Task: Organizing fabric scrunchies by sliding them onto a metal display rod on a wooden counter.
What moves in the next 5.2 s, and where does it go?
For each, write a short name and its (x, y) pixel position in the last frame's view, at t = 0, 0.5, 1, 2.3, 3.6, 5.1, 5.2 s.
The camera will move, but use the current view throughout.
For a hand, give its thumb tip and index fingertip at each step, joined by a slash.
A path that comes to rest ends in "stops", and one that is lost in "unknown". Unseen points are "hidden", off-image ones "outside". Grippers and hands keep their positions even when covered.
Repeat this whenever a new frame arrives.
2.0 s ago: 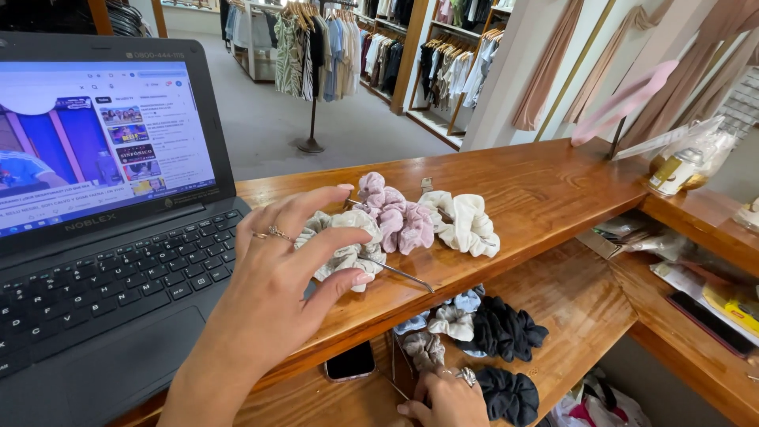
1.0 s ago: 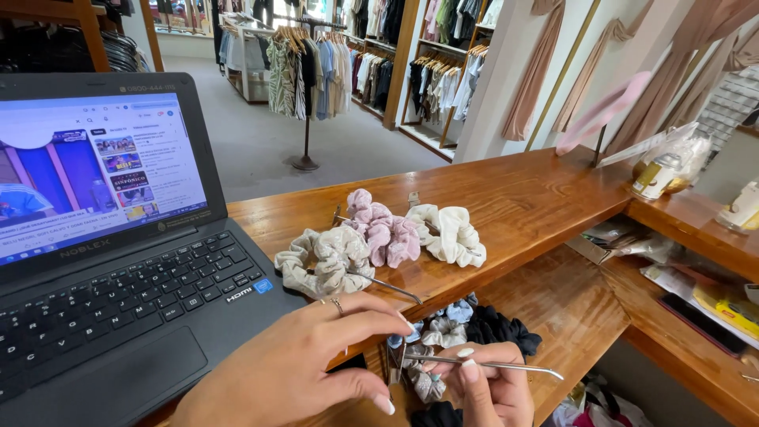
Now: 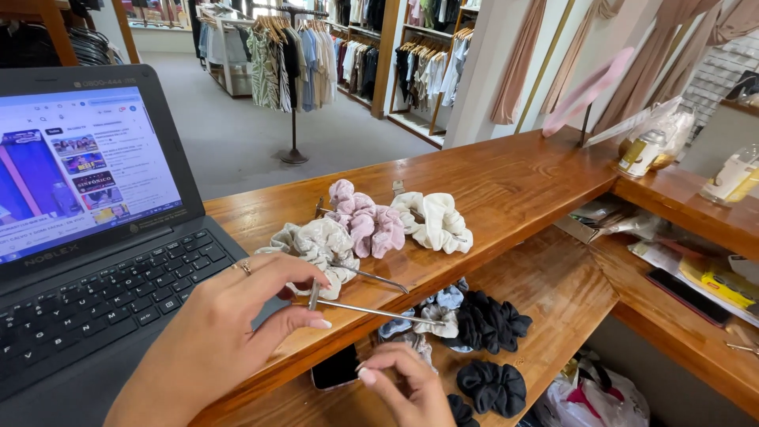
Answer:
metal display rod: (374, 312) (369, 299) (354, 266) (356, 262) (365, 278) stops
white scrunchie: (436, 320) (436, 320) (436, 320) (443, 323) (512, 299) (462, 233) (466, 224)
light blue scrunchie: (446, 298) (440, 308) (448, 319) (414, 376) stops
left hand: (322, 318)/(320, 288) (318, 303)/(312, 274) (295, 281)/(288, 253) (295, 273)/(289, 242) (307, 288)/(301, 257) (297, 285)/(293, 253) (297, 285)/(293, 252)
right hand: (367, 368)/(369, 366) (424, 332)/(444, 294) (456, 343)/(465, 334) (451, 339)/(455, 318) (526, 280)/(538, 286) (485, 232)/(487, 234) (491, 224)/(494, 225)

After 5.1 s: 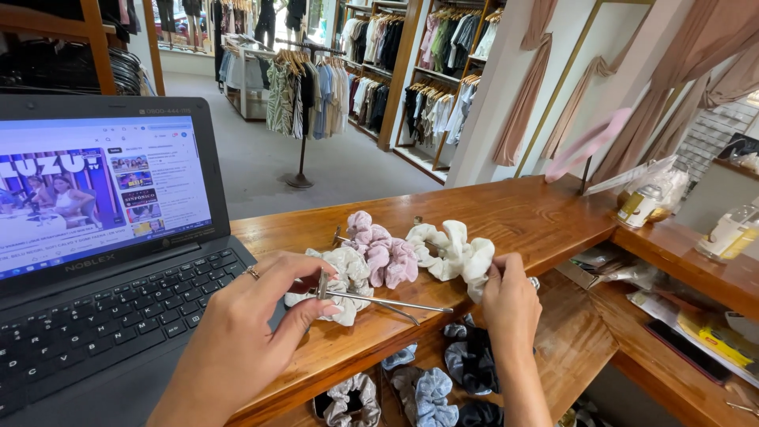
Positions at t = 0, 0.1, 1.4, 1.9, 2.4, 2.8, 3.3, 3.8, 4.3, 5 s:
metal display rod: (385, 301) (384, 301) (386, 302) (381, 302) (382, 302) (386, 298) (387, 301) (401, 333) (398, 283) (418, 281)
white scrunchie: (478, 267) (482, 258) (457, 234) (457, 242) stops
light blue scrunchie: (434, 397) (434, 397) (434, 397) (434, 397) (434, 397) (437, 397) (454, 373) (450, 345) (438, 303) (331, 323)
light blue scrunchie: (400, 356) (400, 356) (400, 356) (400, 356) (400, 356) (400, 356) (400, 356) (400, 356) (400, 356) (432, 348)
left hand: (327, 304)/(326, 274) (327, 304)/(327, 273) (328, 305)/(326, 275) (326, 305)/(325, 275) (327, 304)/(324, 275) (329, 303)/(329, 272) (332, 304)/(332, 275) (354, 329)/(346, 308) (326, 291)/(329, 278) (330, 287)/(335, 272)
right hand: (493, 268)/(495, 270) (500, 260)/(502, 261) (507, 198)/(503, 206) (494, 253)/(493, 253) (503, 284)/(512, 270) (434, 376)/(433, 377) (456, 377)/(459, 382) (474, 360)/(472, 336) (483, 339)/(474, 333) (418, 356)/(420, 335)

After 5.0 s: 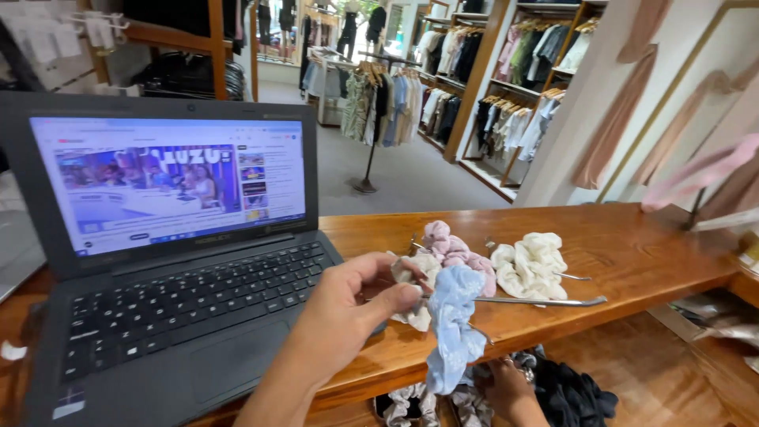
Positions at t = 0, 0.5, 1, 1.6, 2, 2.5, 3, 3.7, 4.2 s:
metal display rod: (510, 300) (511, 316) (517, 318) (503, 313) (497, 312) (489, 331) (492, 337) (484, 323) (482, 322)
light blue scrunchie: (454, 326) (425, 331) (434, 328) (460, 319) (451, 315) (453, 330) (432, 342) (429, 333) (429, 335)
light blue scrunchie: (505, 372) (518, 372) (545, 367) (628, 354) (613, 309) (506, 333) (469, 344) (466, 328) (465, 329)
black scrunchie: (560, 391) (560, 391) (560, 391) (560, 391) (560, 391) (560, 391) (560, 391) (573, 398) (523, 372)
left hand: (419, 293)/(424, 279) (432, 300)/(433, 287) (435, 300)/(437, 287) (415, 302)/(420, 289) (410, 298)/(412, 287) (416, 309)/(419, 295) (399, 315)/(407, 294) (392, 308)/(398, 287) (390, 308)/(396, 287)
right hand: (478, 378)/(482, 357) (528, 364)/(535, 367) unknown

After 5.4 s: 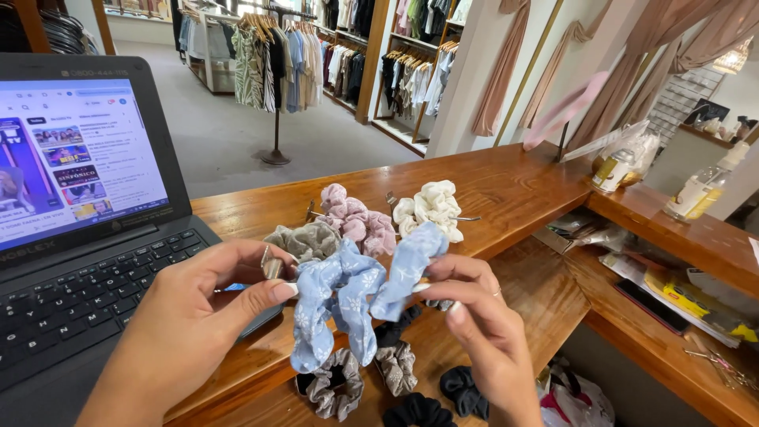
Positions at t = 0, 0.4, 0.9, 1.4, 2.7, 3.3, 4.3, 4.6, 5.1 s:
metal display rod: (374, 291) (375, 290) (381, 296) (503, 259) (475, 215) stops
light blue scrunchie: (313, 314) (315, 314) (321, 317) (455, 276) (467, 199) stops
light blue scrunchie: (357, 299) (357, 304) (358, 309) (487, 274) (478, 207) stops
light blue scrunchie: (409, 270) (398, 327) (394, 317) (520, 281) (487, 216) stops
metal display rod: hidden hidden hidden hidden (368, 361) hidden (384, 340) (390, 374) (345, 359)
left hand: (287, 288)/(290, 268) (290, 289)/(293, 267) (296, 293)/(299, 271) (296, 287)/(303, 268) (295, 284)/(301, 278) (303, 284)/(306, 277) (300, 281)/(303, 276) (323, 309)/(329, 300) (323, 310)/(331, 285)
right hand: (457, 309)/(431, 291) (421, 305)/(420, 270) (445, 302)/(425, 282) (570, 254)/(557, 251) (508, 209)/(505, 209) (370, 333)/(371, 345) (388, 343)/(393, 365) (395, 386)/(393, 385) (353, 345)/(356, 343)

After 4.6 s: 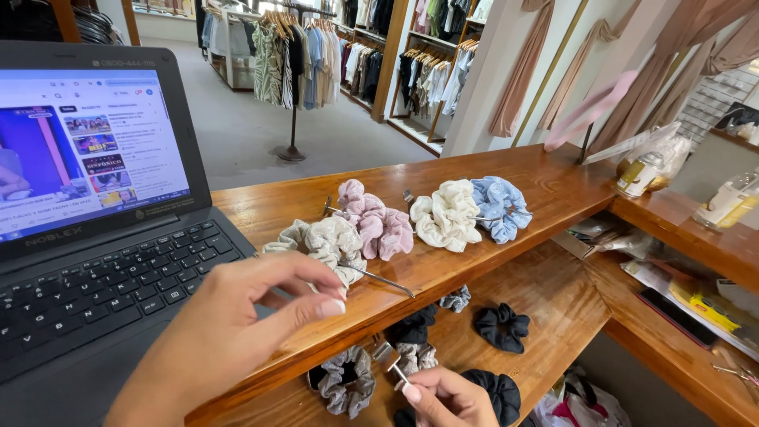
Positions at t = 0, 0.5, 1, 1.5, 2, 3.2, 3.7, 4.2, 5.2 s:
metal display rod: (403, 377) (365, 362) (362, 326) (385, 296) (398, 300) hidden hidden (325, 309) (384, 285)
beige patterned scrunchie: (346, 381) (346, 381) (346, 381) (346, 381) (390, 372) hidden hidden (230, 318) (350, 291)
beige patterned scrunchie: (416, 358) (416, 358) (416, 358) (416, 358) (416, 358) hidden hidden (410, 354) (459, 330)
left hand: (337, 307)/(343, 298) (337, 308)/(345, 283) (323, 299)/(326, 280) (308, 279)/(313, 262) (315, 289)/(316, 273) (333, 293)/(334, 273) (320, 300)/(325, 273) (263, 304)/(273, 277) (282, 294)/(290, 267)
right hand: (406, 388)/(404, 387) (365, 345)/(368, 343) (373, 321)/(388, 297) (373, 364)/(374, 355) (366, 377)/(384, 368) unknown

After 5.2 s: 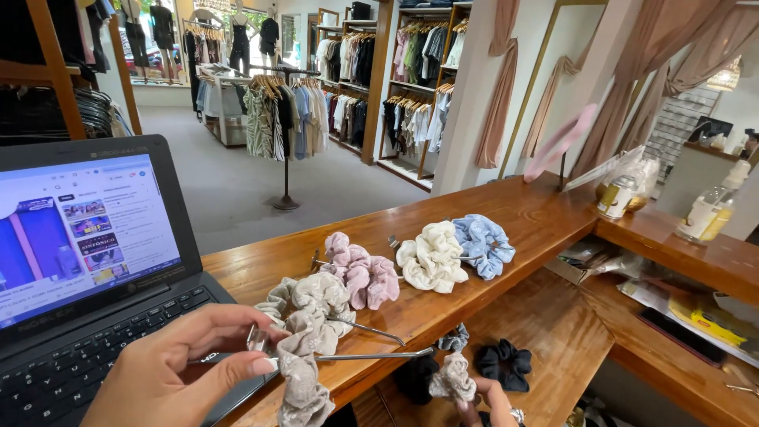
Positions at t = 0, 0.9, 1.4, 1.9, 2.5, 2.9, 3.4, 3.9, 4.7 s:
metal display rod: (350, 357) (371, 374) (390, 382) (416, 423) (417, 398) (416, 403) (460, 281) (438, 278) (442, 296)
beige patterned scrunchie: (304, 377) (334, 392) (338, 382) (335, 400) (334, 401) (338, 403) (416, 273) stops
beige patterned scrunchie: (452, 380) (426, 376) (383, 390) (363, 402) (373, 397) (379, 397) (440, 276) (429, 280) (438, 281)
left hand: (268, 362)/(276, 332) (310, 372)/(312, 344) (318, 372)/(323, 350) (324, 394)/(331, 365) (322, 376)/(325, 349) (335, 378)/(343, 358) (302, 337)/(298, 291) (301, 335)/(299, 298) (303, 336)/(304, 305)
right hand: (459, 394)/(459, 393) (448, 410)/(465, 360) (441, 397)/(430, 369) (357, 418)/(356, 382) (372, 410)/(390, 391) (473, 412)/(445, 403) (499, 291)/(481, 288) (454, 285)/(448, 278) (459, 329)/(474, 313)

